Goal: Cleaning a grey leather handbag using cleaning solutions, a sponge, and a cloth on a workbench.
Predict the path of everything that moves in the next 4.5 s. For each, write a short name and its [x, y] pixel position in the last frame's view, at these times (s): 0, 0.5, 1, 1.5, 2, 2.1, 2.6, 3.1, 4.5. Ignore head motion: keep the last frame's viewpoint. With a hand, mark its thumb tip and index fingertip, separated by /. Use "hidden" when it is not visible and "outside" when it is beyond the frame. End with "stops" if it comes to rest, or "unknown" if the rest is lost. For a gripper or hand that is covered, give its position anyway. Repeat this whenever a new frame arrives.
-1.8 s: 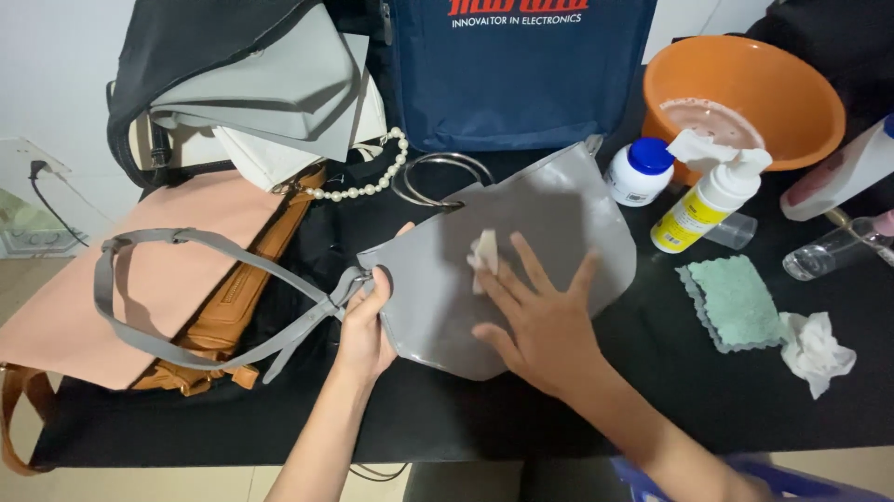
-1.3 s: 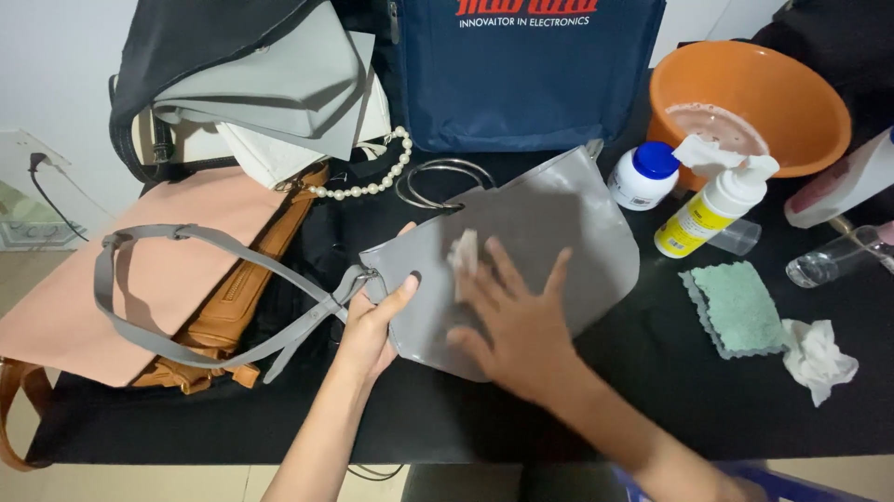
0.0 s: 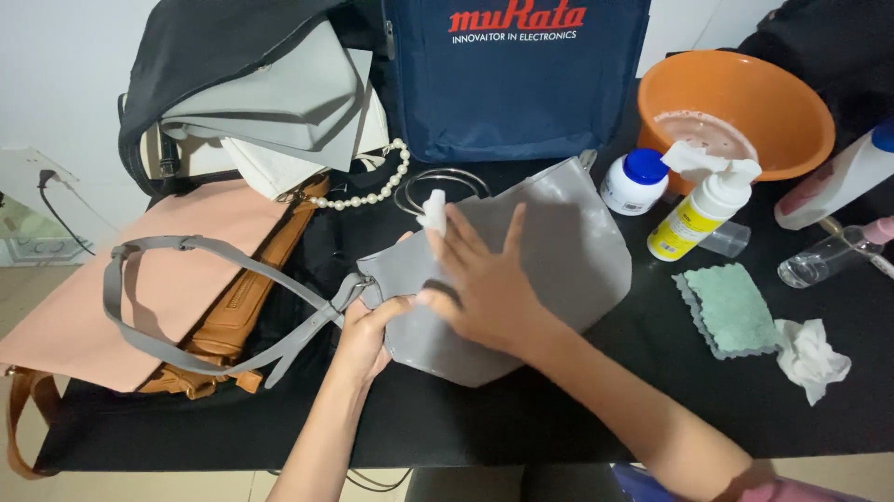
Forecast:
small crumpled white wipe: [433, 213] [409, 227] [371, 251] [456, 211] [469, 248] [426, 279] [532, 253] [572, 279] [573, 275]
white foam pump bottle with yellow label: [698, 216] [698, 216] [698, 216] [698, 216] [698, 216] [698, 216] [698, 216] [698, 216] [598, 217]
left hand: [417, 297]/[406, 263] [413, 300]/[409, 275] [412, 303]/[411, 277] [388, 264]/[406, 237] [368, 263]/[403, 233] [368, 268]/[403, 234] [378, 255]/[400, 243] [424, 294]/[404, 246] [421, 288]/[403, 243]
right hand: [416, 293]/[422, 234] [403, 309]/[401, 251] [389, 330]/[372, 276] [437, 283]/[444, 231] [458, 307]/[462, 258] [425, 347]/[417, 310] [514, 293]/[519, 263] [564, 301]/[561, 290] [564, 245]/[554, 157]

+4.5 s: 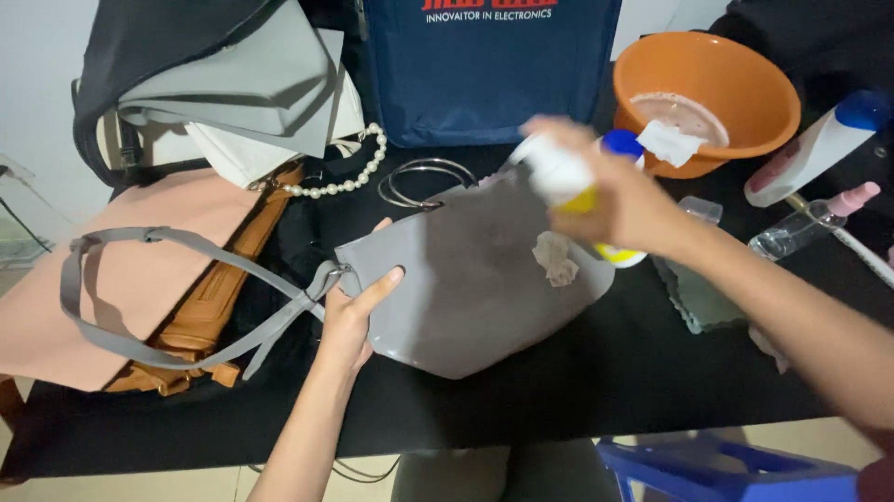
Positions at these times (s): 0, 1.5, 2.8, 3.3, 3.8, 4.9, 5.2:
small crumpled white wipe: [556, 258] [556, 258] [556, 258] [496, 253] [457, 228] [506, 206] [506, 222]
white foam pump bottle with yellow label: [580, 195] [676, 195] [661, 205] stops
left hand: [403, 274]/[384, 229] [399, 270]/[382, 223] [401, 270]/[383, 227] [402, 272]/[384, 230] [401, 273]/[385, 231] [406, 277]/[392, 236] [411, 261]/[395, 256]
right hand: [546, 226]/[535, 135] [656, 181]/[745, 125] [614, 249]/[635, 207] [510, 317]/[491, 275] [459, 294]/[444, 243] [490, 239]/[500, 204] [487, 257]/[497, 225]

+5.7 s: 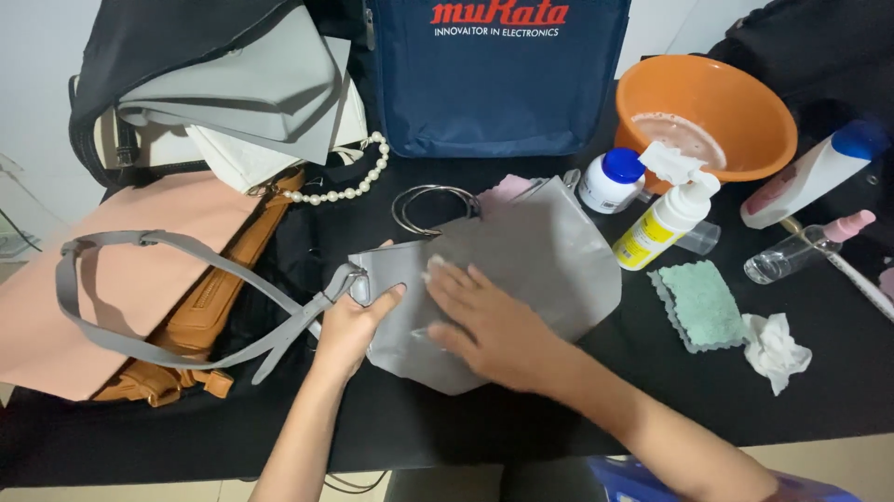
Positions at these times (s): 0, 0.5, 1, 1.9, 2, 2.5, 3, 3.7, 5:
small crumpled white wipe: [436, 268] [499, 240] [586, 239] [416, 342] hidden hidden hidden [589, 265] hidden
left hand: [416, 266]/[388, 256] [415, 279]/[403, 250] [398, 311]/[388, 240] [390, 315]/[383, 243] [389, 315]/[383, 241] [389, 318]/[384, 243] [389, 318]/[388, 247] [409, 283]/[397, 252] [402, 298]/[394, 243]
right hand: [432, 330]/[422, 284] [497, 299]/[487, 262] [555, 292]/[576, 239] [393, 445]/[406, 355] [465, 388]/[464, 321] [408, 439]/[420, 357] [539, 318]/[554, 277] [576, 301]/[583, 264] [560, 313]/[571, 271]

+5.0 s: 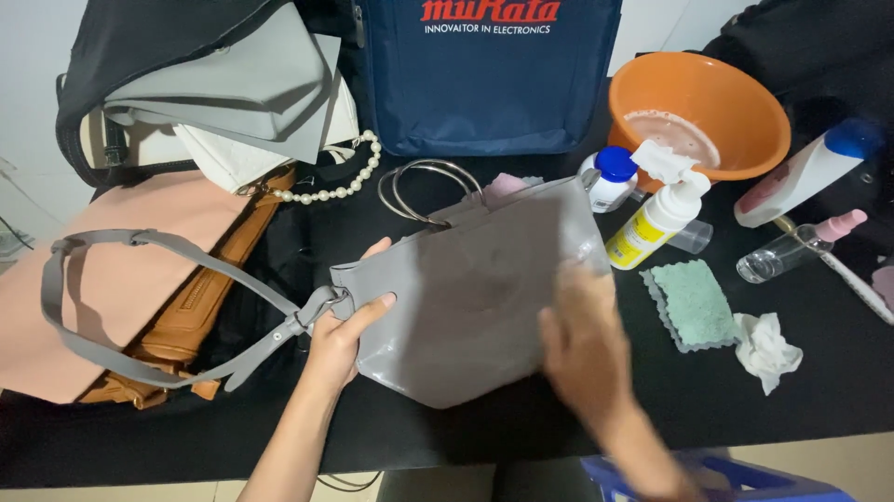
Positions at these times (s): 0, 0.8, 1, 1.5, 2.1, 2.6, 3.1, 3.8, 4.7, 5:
small crumpled white wipe: hidden [474, 334] [571, 250] [573, 258] [588, 237] [532, 249] [541, 201] [482, 234] [450, 290] [400, 352]
left hand: [390, 298]/[383, 242] [398, 298]/[392, 249] [397, 298]/[392, 250] [393, 294]/[385, 245] [394, 296]/[387, 245] [400, 293]/[387, 248] [398, 299]/[391, 248] [400, 293]/[390, 246] [375, 280]/[377, 235] [384, 283]/[369, 228]
right hand: [549, 312]/[560, 270] [470, 404]/[464, 348] [560, 295]/[562, 252] [609, 269]/[603, 258] [586, 246]/[591, 241] [532, 271]/[527, 261] [547, 215]/[546, 214] [484, 258]/[484, 242] [466, 300]/[456, 297] [413, 368]/[402, 362]

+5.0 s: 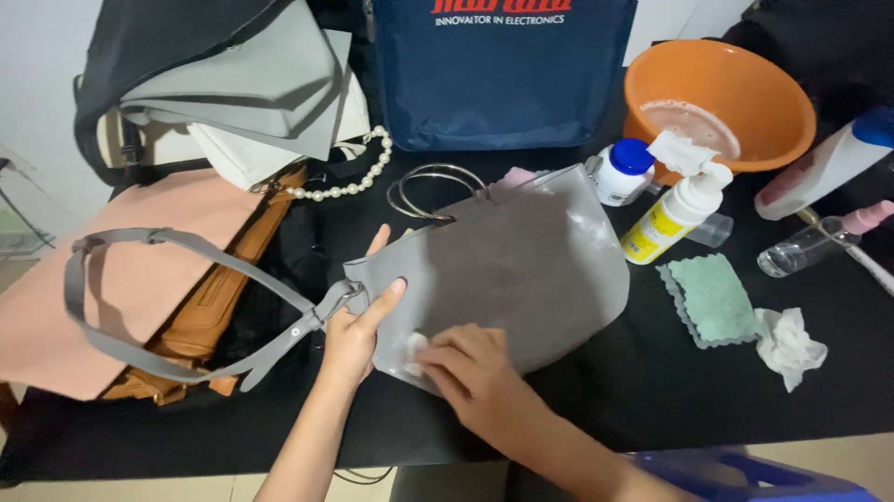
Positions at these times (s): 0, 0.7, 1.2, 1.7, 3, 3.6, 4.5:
small crumpled white wipe: [416, 351] [525, 321] [464, 363] [478, 367] [581, 237] [542, 220] [460, 332]
left hand: [399, 283]/[383, 227] [402, 286]/[386, 231] [402, 285]/[388, 232] [404, 286]/[393, 234] [414, 288]/[404, 240] [412, 288]/[404, 239] [398, 283]/[395, 237]
right hand: [429, 367]/[418, 362] [539, 343]/[538, 332] [469, 380]/[465, 378] [483, 384]/[483, 397] [592, 254]/[594, 251] [543, 233]/[541, 230] [483, 337]/[469, 340]

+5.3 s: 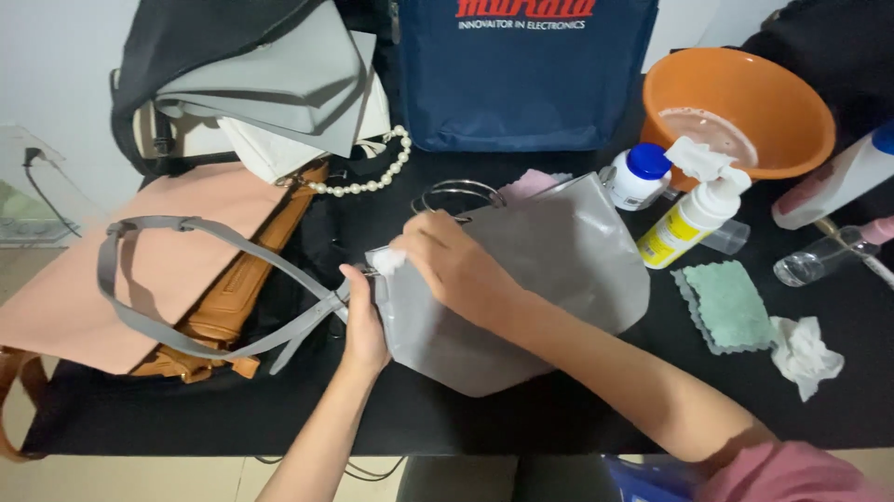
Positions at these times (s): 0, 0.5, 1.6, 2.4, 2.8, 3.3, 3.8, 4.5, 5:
small crumpled white wipe: [388, 261] [395, 282] [408, 262] [403, 278] [408, 324] [417, 304] [420, 320] [435, 263] [439, 289]
left hand: [350, 261]/[398, 241] [332, 246]/[380, 251] [382, 245]/[410, 242] [365, 230]/[397, 233] [371, 233]/[396, 232] [384, 239]/[400, 233] [393, 250]/[400, 235] [402, 303]/[412, 244] [407, 307]/[412, 239]
right hand: [410, 254]/[394, 247] [418, 261]/[408, 265] [420, 270]/[417, 267] [424, 266]/[412, 262] [422, 318]/[414, 317] [431, 304]/[425, 300] [435, 325]/[432, 320] [447, 272]/[446, 267] [457, 296]/[453, 297]

